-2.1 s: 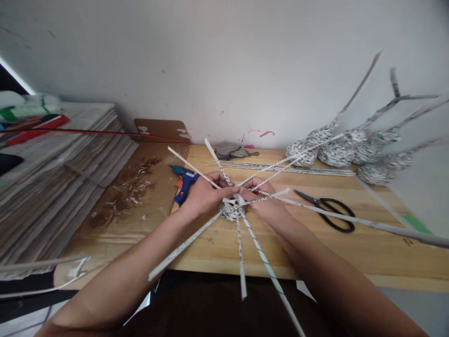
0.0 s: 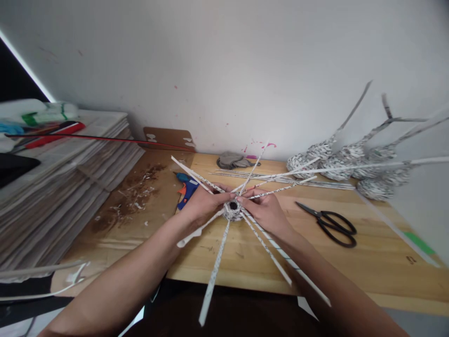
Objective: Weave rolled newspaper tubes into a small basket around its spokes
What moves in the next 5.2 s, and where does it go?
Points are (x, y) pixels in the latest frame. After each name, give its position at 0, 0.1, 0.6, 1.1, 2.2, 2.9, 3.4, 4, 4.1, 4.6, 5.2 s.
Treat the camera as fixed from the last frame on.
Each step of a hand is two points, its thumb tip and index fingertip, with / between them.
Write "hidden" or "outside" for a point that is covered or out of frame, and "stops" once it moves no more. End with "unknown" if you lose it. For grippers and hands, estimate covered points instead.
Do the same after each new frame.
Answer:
small woven newspaper basket with spokes: (234, 209) (232, 209) (234, 209) (241, 216) (236, 209) (235, 209) (236, 210) (237, 211) (237, 211) (234, 210) (233, 213)
right hand: (236, 198)/(240, 203) (235, 197)/(240, 200) (236, 194)/(242, 196) (255, 178)/(253, 193) (239, 193)/(241, 195) (240, 192)/(240, 194) (240, 195)/(242, 194) (240, 194)/(242, 194) (241, 195)/(242, 194) (239, 196)/(244, 198) (237, 200)/(242, 200)

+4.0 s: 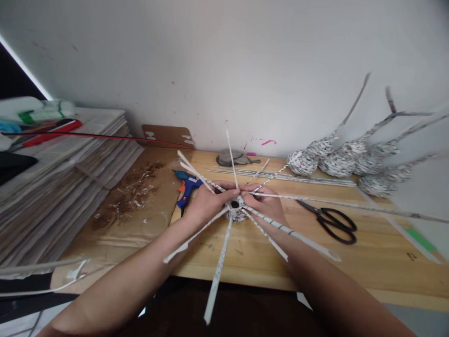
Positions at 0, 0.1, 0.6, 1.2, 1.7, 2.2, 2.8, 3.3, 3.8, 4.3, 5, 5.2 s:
left hand: (240, 192)/(238, 188) (240, 191)/(236, 190) (238, 189)/(232, 190) (232, 197)/(234, 190) (242, 190)/(234, 190) (244, 195)/(235, 192) (238, 187)/(230, 190) (238, 198)/(235, 198) (238, 191)/(234, 193) (240, 191)/(235, 193) (238, 189)/(234, 191) (240, 189)/(237, 190)
right hand: (240, 191)/(241, 191) (240, 192)/(241, 192) (238, 193)/(243, 195) (236, 197)/(241, 197) (238, 195)/(243, 196) (240, 193)/(243, 195) (237, 191)/(241, 195) (237, 191)/(239, 193) (256, 174)/(252, 191) (244, 182)/(244, 192) (239, 190)/(239, 194) (238, 189)/(239, 198)

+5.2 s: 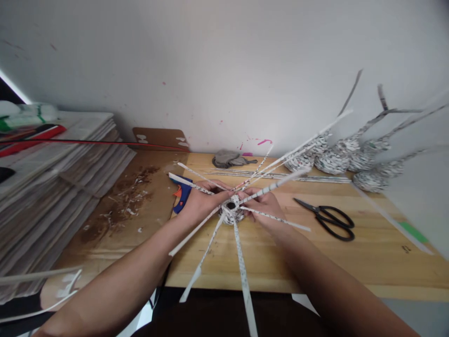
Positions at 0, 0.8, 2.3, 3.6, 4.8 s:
left hand: (238, 193)/(235, 192) (234, 192)/(231, 191) (233, 190)/(227, 200) (233, 188)/(227, 190) (236, 193)/(234, 195)
right hand: (236, 193)/(237, 201) (237, 193)/(238, 191) (236, 198)/(236, 200) (238, 191)/(239, 197) (237, 191)/(238, 190)

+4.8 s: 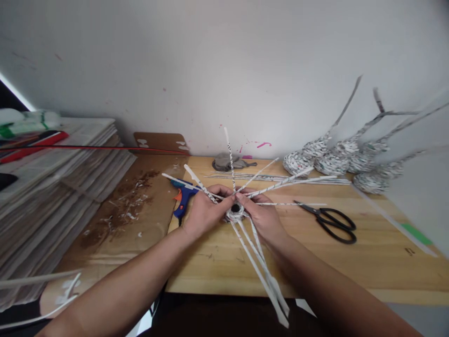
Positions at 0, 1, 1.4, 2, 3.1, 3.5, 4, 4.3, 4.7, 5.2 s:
small woven newspaper basket with spokes: (236, 210) (234, 220) (231, 221) (232, 217) (233, 222) (234, 217) (234, 218) stops
left hand: (236, 196)/(234, 198) (239, 202)/(227, 199) (237, 207)/(227, 197) (234, 200)/(228, 200) (237, 207)/(233, 198) (238, 201)/(233, 194) (235, 203)/(238, 200) (233, 200)/(234, 196) (234, 202)/(233, 196) (233, 204)/(230, 201)
right hand: (237, 194)/(237, 193) (233, 200)/(237, 203) (233, 200)/(235, 201) (233, 204)/(234, 203) (237, 193)/(241, 209) (236, 197)/(240, 203) (244, 184)/(243, 201) (236, 197)/(239, 197) (234, 200)/(238, 199) (236, 194)/(237, 199)

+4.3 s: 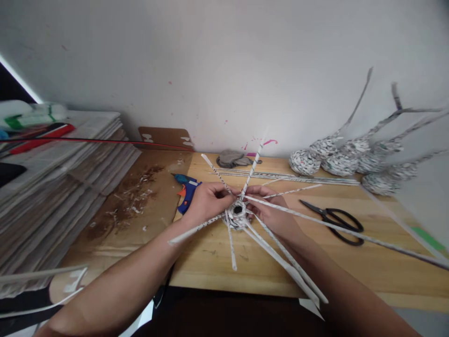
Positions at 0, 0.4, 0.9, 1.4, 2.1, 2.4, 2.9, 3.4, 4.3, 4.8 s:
small woven newspaper basket with spokes: (238, 214) (237, 216) (236, 217) (234, 218) (234, 224) (232, 221) (234, 213) (234, 212) (233, 217) (234, 217)
left hand: (237, 198)/(238, 194) (239, 200)/(238, 194) (237, 201)/(235, 199) (245, 201)/(233, 199) (248, 210)/(243, 204) (243, 205)/(235, 200) (237, 192)/(228, 191) (239, 192)/(232, 194) (238, 194)/(231, 193) (239, 196)/(233, 195)

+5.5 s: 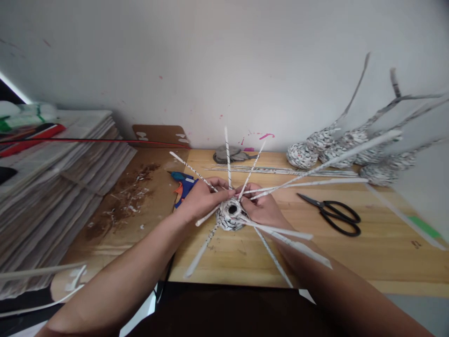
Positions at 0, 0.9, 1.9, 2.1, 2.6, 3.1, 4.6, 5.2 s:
left hand: (237, 194)/(231, 192) (237, 193)/(236, 183) (236, 193)/(234, 192) (235, 195)/(234, 193) (238, 192)/(233, 194) (239, 196)/(235, 197) (239, 193)/(235, 195) (230, 203)/(239, 183)
right hand: (237, 199)/(235, 196) (237, 193)/(240, 195) (234, 195)/(237, 194) (236, 191)/(235, 193) (238, 197)/(238, 188) (237, 196)/(241, 188) (234, 198)/(240, 193) (238, 198)/(244, 195)

